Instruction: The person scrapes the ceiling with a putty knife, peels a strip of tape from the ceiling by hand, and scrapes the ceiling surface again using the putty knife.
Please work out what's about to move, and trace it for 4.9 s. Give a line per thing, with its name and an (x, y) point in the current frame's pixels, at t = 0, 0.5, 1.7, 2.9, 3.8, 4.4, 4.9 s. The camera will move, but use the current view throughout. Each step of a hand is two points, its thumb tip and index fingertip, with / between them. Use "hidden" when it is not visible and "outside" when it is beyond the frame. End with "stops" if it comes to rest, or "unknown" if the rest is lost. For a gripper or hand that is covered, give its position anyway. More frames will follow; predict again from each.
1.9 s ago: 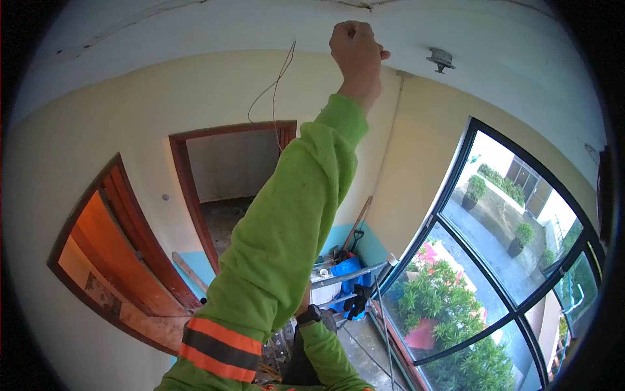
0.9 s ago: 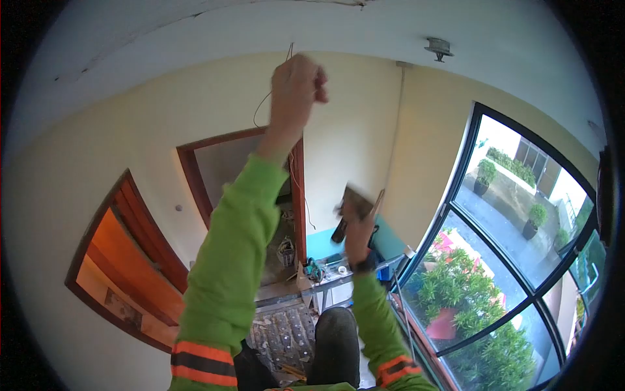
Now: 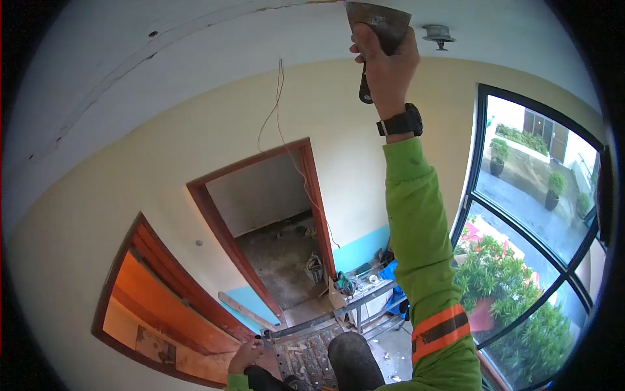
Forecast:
metal putty knife with black handle: (375, 39) (367, 39) (361, 94) (317, 310) (324, 309) (327, 307) (329, 307)
left hand: (263, 348)/(262, 345) (263, 348)/(263, 347) (259, 341)/(259, 339) (332, 6)/(334, 8) (306, 24)/(315, 26) outside/(346, 6) (331, 2)/(339, 5)
right hand: (357, 27)/(374, 30) (350, 23)/(364, 22) (374, 62)/(360, 67) (314, 300)/(315, 298) (320, 301)/(323, 298) (326, 304)/(326, 295) (327, 303)/(326, 295)

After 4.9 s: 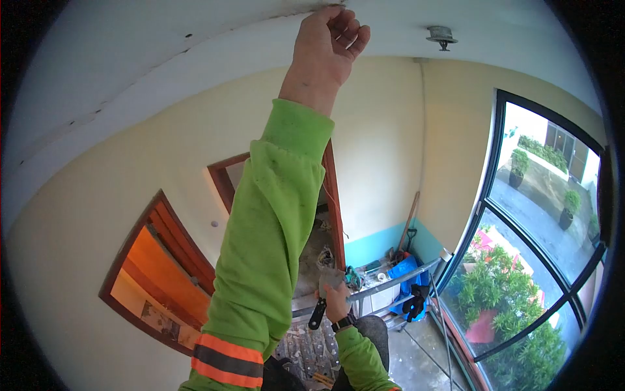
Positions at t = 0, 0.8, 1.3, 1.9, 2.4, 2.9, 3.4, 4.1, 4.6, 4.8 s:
metal putty knife with black handle: (328, 288) (339, 282) (330, 271) (371, 49) (365, 48) (348, 71) (351, 42) (347, 68) (351, 44) (350, 44)
left hand: (334, 8)/(342, 11) (347, 164)/(342, 169) (302, 254)/(305, 252) (262, 303)/(262, 297) (264, 309)/(264, 304) stops
right hand: (327, 284)/(327, 277) (339, 278)/(343, 273) (334, 274)/(336, 270) (358, 52)/(367, 47) (350, 43)/(357, 40) (352, 49)/(344, 48) (350, 58)/(355, 32) (358, 43)/(341, 40) (348, 56)/(357, 32) (353, 58)/(360, 27)

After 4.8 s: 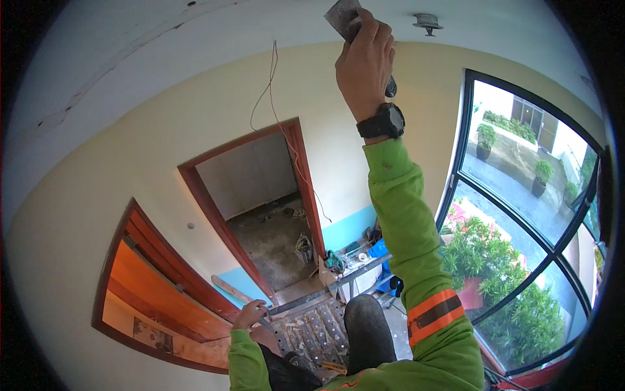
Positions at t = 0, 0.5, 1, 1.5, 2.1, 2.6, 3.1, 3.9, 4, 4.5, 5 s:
metal putty knife with black handle: (350, 27) (349, 27) (351, 57) (348, 29) (347, 26) (351, 53) (348, 30) (350, 26) (349, 26) (364, 53) (347, 30)
right hand: (351, 41)/(363, 12) (355, 35)/(362, 15) (355, 28)/(343, 28) (352, 37)/(365, 11) (358, 37)/(366, 7) (353, 24)/(340, 17) (354, 36)/(367, 8) (368, 32)/(371, 6) (368, 32)/(372, 6) (367, 15)/(348, 11) (348, 32)/(369, 9)

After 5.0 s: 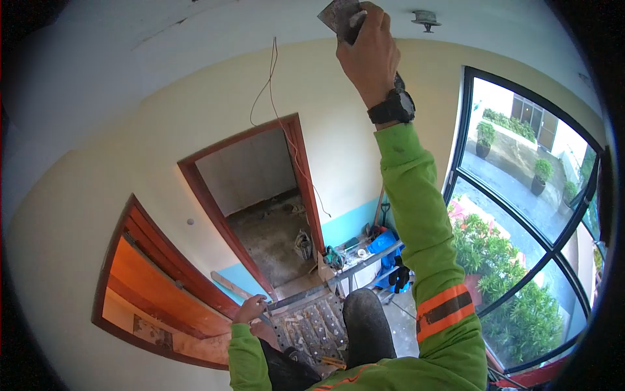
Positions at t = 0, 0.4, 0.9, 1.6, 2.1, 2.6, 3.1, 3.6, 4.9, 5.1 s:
metal putty knife with black handle: (347, 25) (348, 25) (346, 16) (352, 46) (358, 97) (334, 146) (295, 273) (288, 275) (293, 274) (293, 274)
left hand: (266, 304)/(266, 299) (266, 304)/(266, 299) (268, 302)/(267, 296) (266, 303)/(266, 296) (245, 273)/(249, 269) outside outside (172, 34)/(173, 35) (191, 25)/(186, 29) (191, 23)/(185, 25)
right hand: (348, 27)/(368, 5) (355, 31)/(370, 3) (343, 24)/(362, 5) (392, 19)/(343, 14) (349, 90)/(344, 83) (327, 142)/(323, 141) (293, 271)/(292, 271) (290, 280)/(289, 275) (296, 279)/(298, 277) (296, 279)/(297, 277)

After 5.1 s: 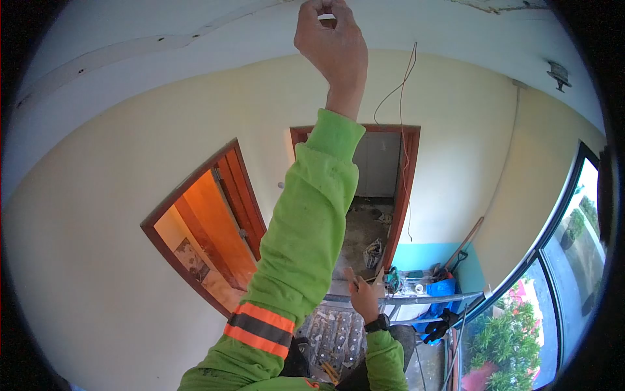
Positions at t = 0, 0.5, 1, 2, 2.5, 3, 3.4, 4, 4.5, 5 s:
metal putty knife with black handle: (352, 278) (353, 277) (352, 276) (354, 277) (355, 278) (357, 277) (358, 276) (363, 281) (369, 275) (444, 191)
left hand: (339, 0)/(332, 0) (352, 18)/(344, 17) (364, 0)/(364, 2) (409, 7)/(412, 14) (472, 13)/(474, 18) (465, 7)/(464, 9) outside/(467, 1) (478, 6)/(480, 6) (470, 5)/(472, 6) (271, 13)/(275, 7)
right hand: (352, 284)/(354, 282) (351, 284)/(355, 284) (352, 284)/(354, 282) (353, 284)/(355, 280) (354, 285)/(358, 280) (354, 284)/(356, 279) (358, 283)/(364, 283) (358, 284)/(364, 282) (367, 277)/(370, 277) (437, 197)/(442, 197)

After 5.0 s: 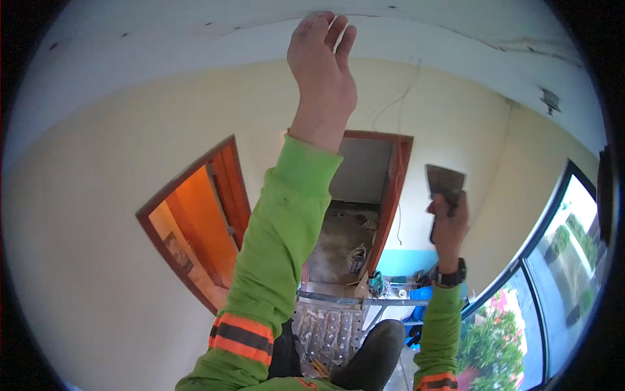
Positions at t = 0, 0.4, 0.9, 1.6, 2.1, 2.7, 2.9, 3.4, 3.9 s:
metal putty knife with black handle: (443, 194) (437, 190) (418, 252) (394, 311) (389, 313) stops
long white strip of tape: hidden hidden hidden hidden (254, 25) (243, 29) (252, 26) (272, 30) (312, 50)
left hand: (323, 22)/(325, 17) (248, 25)/(248, 22) (262, 19)/(266, 21) (242, 20)/(245, 18) (239, 25)/(241, 25) (244, 25)/(241, 19) (249, 31)/(251, 26) (263, 52)/(259, 47) (287, 93)/(282, 90)
right hand: (437, 198)/(441, 199) (431, 195)/(435, 192) (411, 257)/(416, 259) (388, 311)/(391, 309) stops

